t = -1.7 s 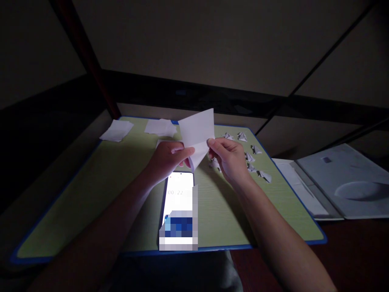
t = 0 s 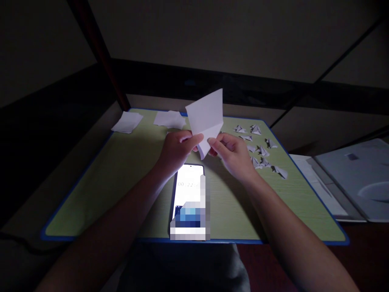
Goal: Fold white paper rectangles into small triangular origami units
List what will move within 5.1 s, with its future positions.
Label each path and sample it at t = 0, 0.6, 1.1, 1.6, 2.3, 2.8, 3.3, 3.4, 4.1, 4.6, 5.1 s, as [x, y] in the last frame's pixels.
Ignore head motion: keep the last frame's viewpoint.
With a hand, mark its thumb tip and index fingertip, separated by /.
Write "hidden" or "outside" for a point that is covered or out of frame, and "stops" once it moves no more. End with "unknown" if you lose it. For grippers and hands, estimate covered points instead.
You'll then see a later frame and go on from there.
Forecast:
partly folded white paper sheet: [206, 120] [202, 116] [199, 113] [197, 114] [197, 111] [193, 112] [194, 115] [196, 114] [193, 116] [200, 123] [208, 131]
left hand: [202, 136]/[199, 148] [201, 133]/[197, 146] [199, 133]/[197, 144] [199, 133]/[195, 143] [199, 131]/[194, 142] [197, 130]/[192, 142] [200, 132]/[195, 143] [202, 133]/[196, 143] [202, 133]/[197, 144] [207, 138]/[200, 150] [210, 143]/[208, 151]
right hand: [208, 139]/[213, 151] [204, 142]/[208, 152] [203, 143]/[208, 149] [202, 149]/[207, 148] [201, 147]/[205, 156] [202, 147]/[207, 156] [206, 141]/[209, 152] [207, 140]/[209, 152] [207, 141]/[210, 154] [215, 136]/[222, 150] [221, 130]/[225, 148]

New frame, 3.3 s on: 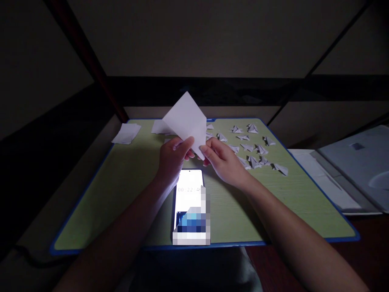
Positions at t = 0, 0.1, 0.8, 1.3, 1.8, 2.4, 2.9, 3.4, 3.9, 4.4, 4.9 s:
partly folded white paper sheet: [187, 122] [188, 121] [186, 124] [193, 130] [202, 137] [200, 142] [197, 136] [196, 137] [195, 138] [194, 137] [191, 133]
left hand: [194, 138]/[191, 149] [196, 139]/[191, 149] [197, 139]/[192, 150] [201, 143]/[196, 155] [205, 148]/[204, 155] [207, 151]/[205, 153] [201, 145]/[196, 152] [199, 144]/[194, 153] [197, 144]/[192, 152] [196, 143]/[192, 152] [195, 139]/[188, 151]
right hand: [200, 146]/[206, 156] [201, 145]/[205, 157] [201, 146]/[207, 158] [209, 141]/[217, 154] [213, 134]/[219, 151] [213, 135]/[217, 143] [210, 138]/[216, 144] [209, 139]/[213, 148] [204, 143]/[209, 152] [199, 147]/[203, 158] [194, 156]/[202, 165]

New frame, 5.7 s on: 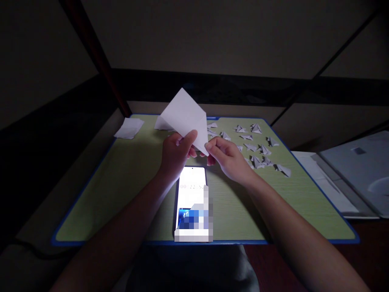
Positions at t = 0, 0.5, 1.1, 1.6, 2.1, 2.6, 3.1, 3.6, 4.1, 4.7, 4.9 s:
partly folded white paper sheet: [187, 120] [183, 117] [184, 118] [191, 120] [196, 123] [197, 129] [204, 129] [203, 135] [207, 137] stops
left hand: [198, 132]/[193, 148] [194, 130]/[190, 147] [195, 130]/[191, 146] [209, 142]/[205, 157] [213, 149]/[208, 159] [216, 153]/[211, 160] [214, 148]/[207, 161] [213, 146]/[204, 157] [215, 149]/[206, 158] [215, 151]/[208, 159] [216, 152]/[209, 159]
right hand: [204, 144]/[207, 155] [205, 144]/[209, 154] [206, 143]/[208, 153] [212, 144]/[215, 152] [215, 144]/[221, 153] [218, 145]/[225, 155] [220, 142]/[228, 155] [221, 139]/[227, 153] [223, 135]/[228, 149] [223, 133]/[228, 145] [224, 133]/[229, 146]

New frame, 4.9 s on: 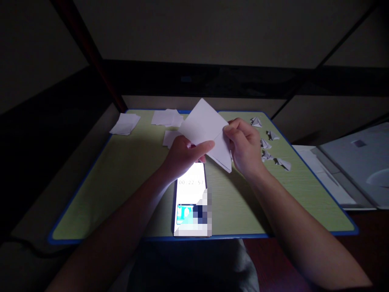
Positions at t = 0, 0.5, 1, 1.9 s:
partly folded white paper sheet: [207, 132] [208, 137] [207, 137] [179, 125]
left hand: [215, 147]/[207, 154] [213, 146]/[207, 150] [213, 145]/[209, 148] [187, 126]/[186, 131]
right hand: [223, 127]/[228, 141] [222, 127]/[224, 136] [222, 128]/[223, 136] [209, 140]/[205, 143]

